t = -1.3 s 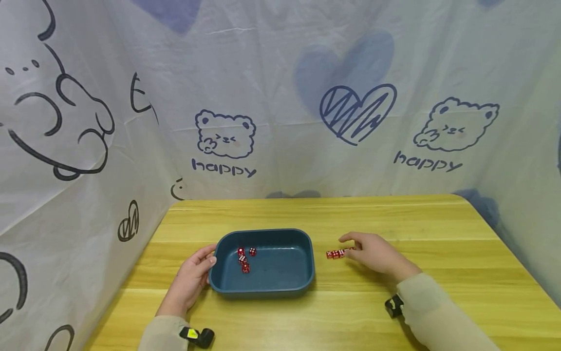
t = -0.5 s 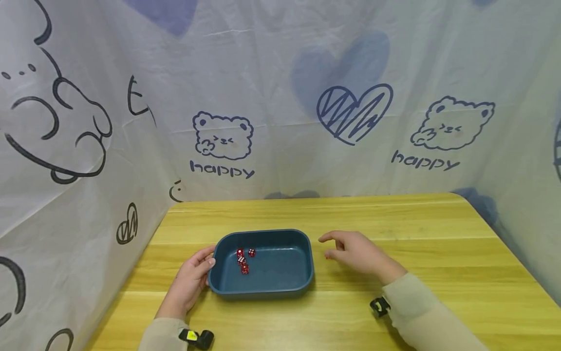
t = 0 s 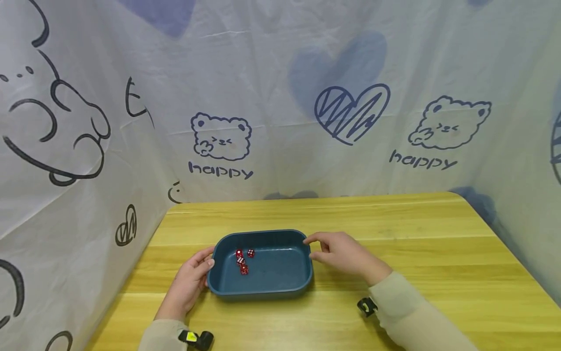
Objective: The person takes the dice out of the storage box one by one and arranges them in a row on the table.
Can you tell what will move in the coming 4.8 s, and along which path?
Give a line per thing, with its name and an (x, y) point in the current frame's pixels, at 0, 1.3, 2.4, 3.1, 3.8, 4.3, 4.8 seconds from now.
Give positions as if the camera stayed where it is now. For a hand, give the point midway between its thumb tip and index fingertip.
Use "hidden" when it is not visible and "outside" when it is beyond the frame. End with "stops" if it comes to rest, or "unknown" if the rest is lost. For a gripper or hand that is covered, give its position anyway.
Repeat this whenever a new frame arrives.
red die with white dots: (244, 270) (244, 270) (244, 270) (244, 270) (245, 275) (250, 284) (250, 284)
right hand: (303, 246) (264, 253) (247, 262) (246, 267) (246, 273) (250, 280) (249, 279)

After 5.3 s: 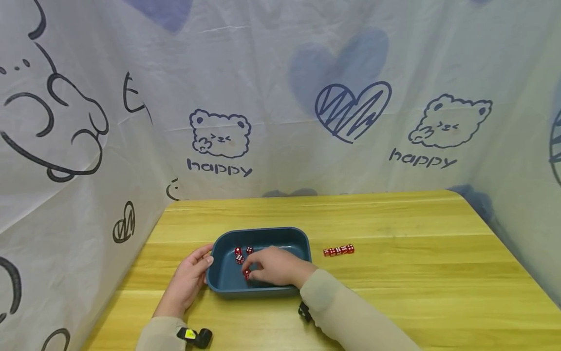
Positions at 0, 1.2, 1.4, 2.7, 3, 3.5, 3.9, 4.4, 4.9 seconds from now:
red die with white dots: (247, 275) (266, 257) (270, 255) (308, 246) (322, 244) (339, 242) (348, 241) (357, 242) (356, 246)
right hand: (245, 270) (263, 253) (267, 252) (303, 242) (317, 240) (333, 237) (342, 237) (349, 239) (349, 241)

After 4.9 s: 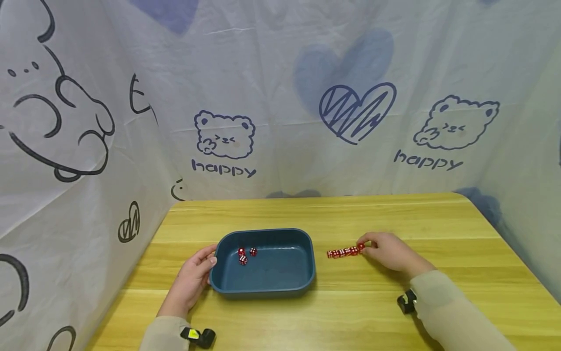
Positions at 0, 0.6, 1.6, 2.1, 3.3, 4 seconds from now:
right hand: (353, 243) (352, 244) (345, 237) (332, 237) (297, 242) (280, 245)

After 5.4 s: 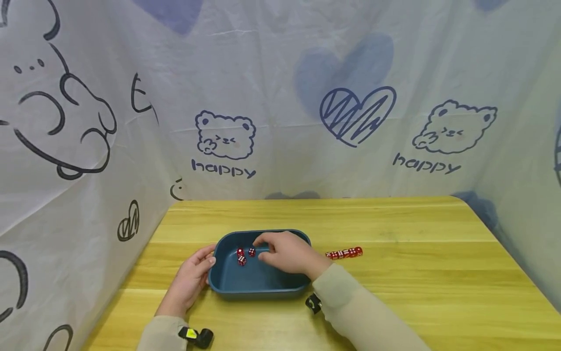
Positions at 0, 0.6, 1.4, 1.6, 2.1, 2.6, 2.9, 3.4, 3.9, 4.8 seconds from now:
red die with white dots: (252, 253) (252, 253) (252, 253) (255, 263) (256, 270) (254, 265) (254, 259) (264, 248) (290, 240) (329, 240)
right hand: (255, 247) (252, 246) (253, 253) (254, 260) (256, 267) (253, 262) (252, 255) (261, 244) (286, 236) (323, 236)

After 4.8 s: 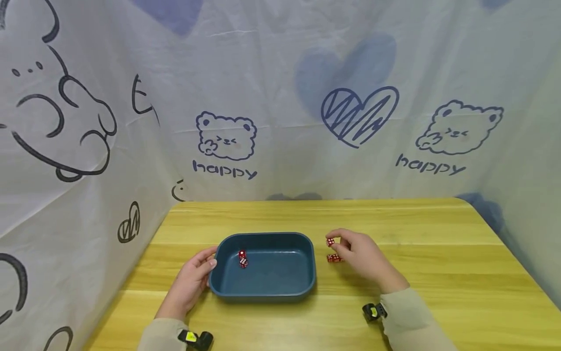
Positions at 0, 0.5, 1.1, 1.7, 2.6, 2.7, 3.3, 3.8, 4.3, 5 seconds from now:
red die with white dots: (330, 242) (348, 240) (363, 242) (367, 247) (367, 252) (367, 253) (366, 252) hidden hidden hidden
right hand: (324, 238) (340, 236) (356, 238) (359, 241) (359, 247) (359, 248) (358, 245) (356, 240) (345, 235) (320, 240)

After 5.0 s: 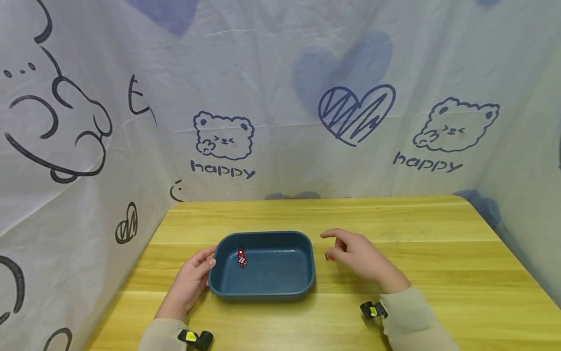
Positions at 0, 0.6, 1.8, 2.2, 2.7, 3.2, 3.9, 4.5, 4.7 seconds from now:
red die with white dots: (242, 261) (242, 261) (242, 261) (242, 261) (242, 261) (242, 261) (244, 272) stops
right hand: (318, 239) (293, 244) (258, 254) (250, 253) (248, 250) (244, 257) (245, 267) stops

